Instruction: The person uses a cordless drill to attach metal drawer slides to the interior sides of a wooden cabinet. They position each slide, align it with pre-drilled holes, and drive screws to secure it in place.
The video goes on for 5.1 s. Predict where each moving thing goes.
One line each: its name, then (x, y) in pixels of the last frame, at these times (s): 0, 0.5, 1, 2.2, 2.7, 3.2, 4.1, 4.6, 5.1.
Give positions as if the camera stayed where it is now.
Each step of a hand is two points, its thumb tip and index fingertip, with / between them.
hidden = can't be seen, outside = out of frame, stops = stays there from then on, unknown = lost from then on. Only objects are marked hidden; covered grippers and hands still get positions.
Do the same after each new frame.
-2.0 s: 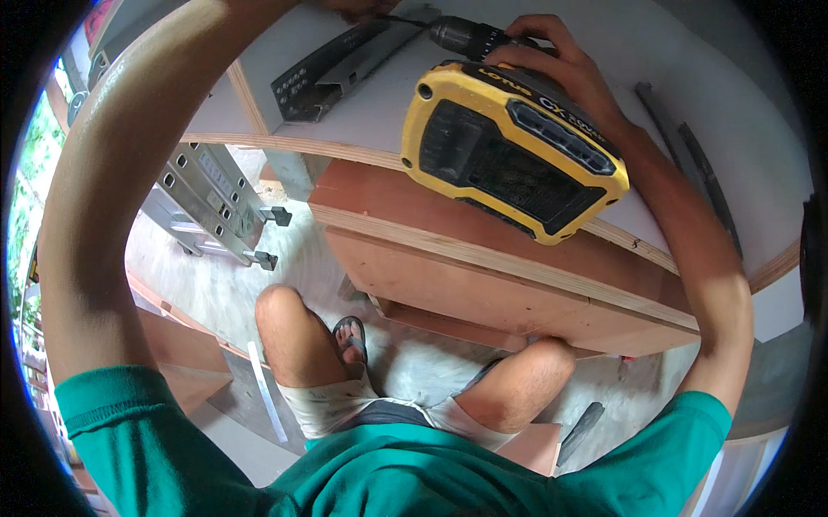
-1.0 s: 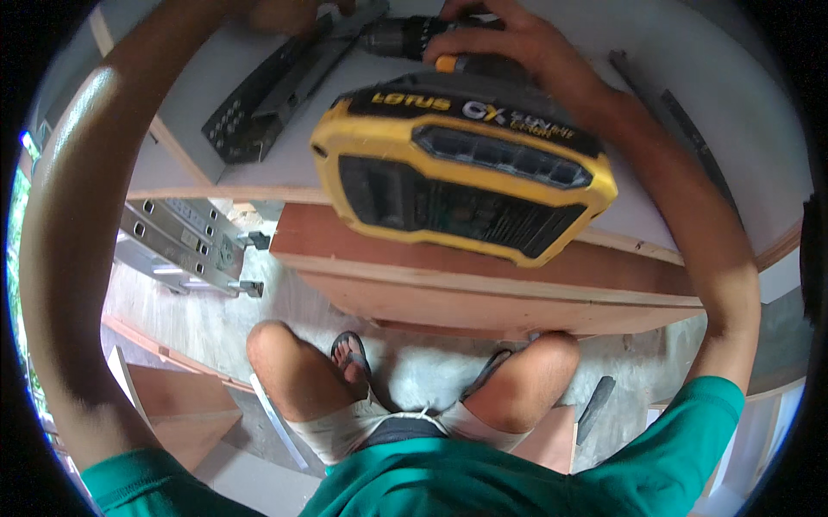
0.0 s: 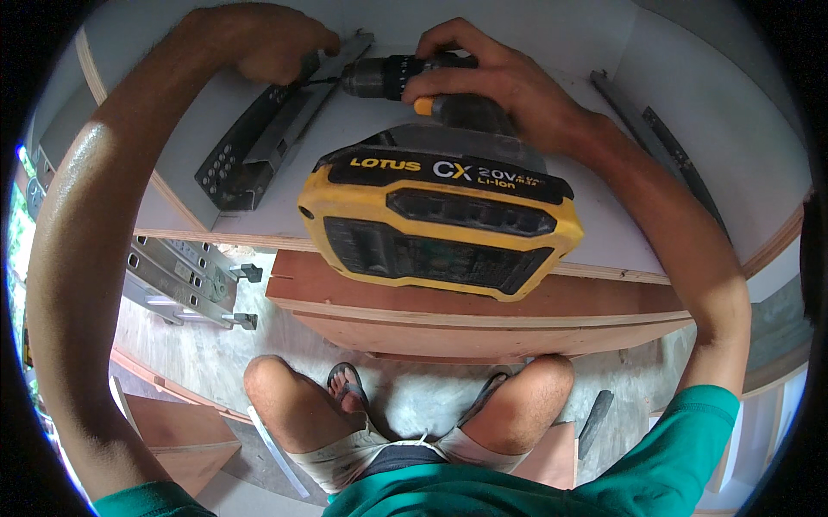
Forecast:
yellow and black cordless drill: (448, 155) (446, 154) (443, 155) (484, 161) (495, 152) (492, 140) (427, 120) (428, 112) (453, 108)
metal drawer slide rail: (292, 119) (292, 119) (292, 119) (292, 119) (292, 119) (292, 119) (292, 119) (292, 119) (310, 89)
left hand: (284, 74)/(324, 48) (283, 74)/(325, 49) (282, 78)/(321, 52) (134, 182)/(163, 144) (188, 146)/(194, 137) (219, 147)/(206, 134) (285, 87)/(289, 80) (275, 99)/(275, 96) (270, 87)/(282, 66)
right hand: (452, 120)/(411, 106) (451, 120)/(408, 105) (450, 124)/(409, 103) (457, 125)/(415, 110) (455, 123)/(427, 109) (457, 114)/(423, 94) (445, 108)/(415, 82) (448, 102)/(418, 77) (468, 102)/(441, 73)

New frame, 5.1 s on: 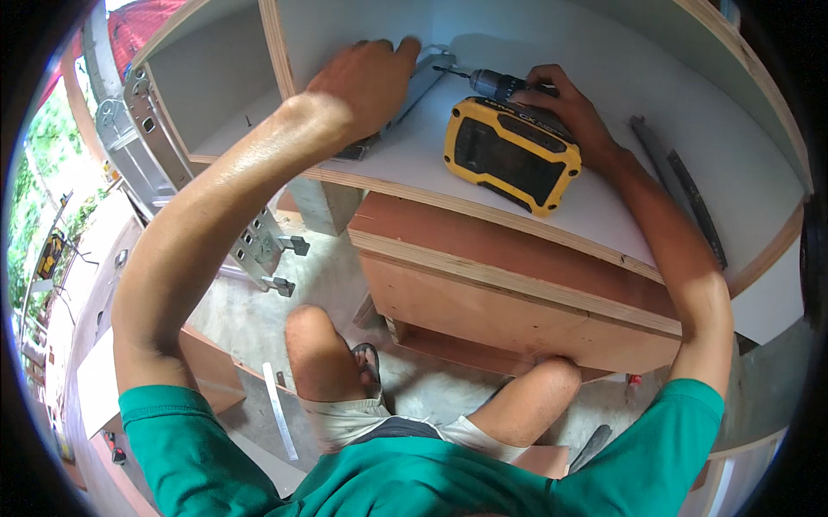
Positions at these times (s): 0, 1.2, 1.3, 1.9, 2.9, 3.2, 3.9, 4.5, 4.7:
yellow and black cordless drill: (515, 129) (517, 138) (514, 139) (516, 147) (545, 143) (537, 139) (577, 86) (588, 85) (592, 84)
metal drawer slide rail: (414, 90) (260, 242) (260, 243) (328, 250) stops
left hand: (385, 81)/(394, 67) (195, 447)/(148, 407) (200, 449)/(149, 408) (400, 66)/(379, 62) (456, 73)/(441, 63) (413, 72)/(418, 69) (427, 58)/(431, 56) stops
right hand: (527, 127)/(510, 100) (547, 131)/(526, 109) (542, 131)/(520, 111) (514, 101)/(513, 94) (539, 117)/(539, 98) (532, 112)/(532, 93) (567, 111)/(574, 87) (568, 113)/(570, 87) (572, 106)/(577, 87)

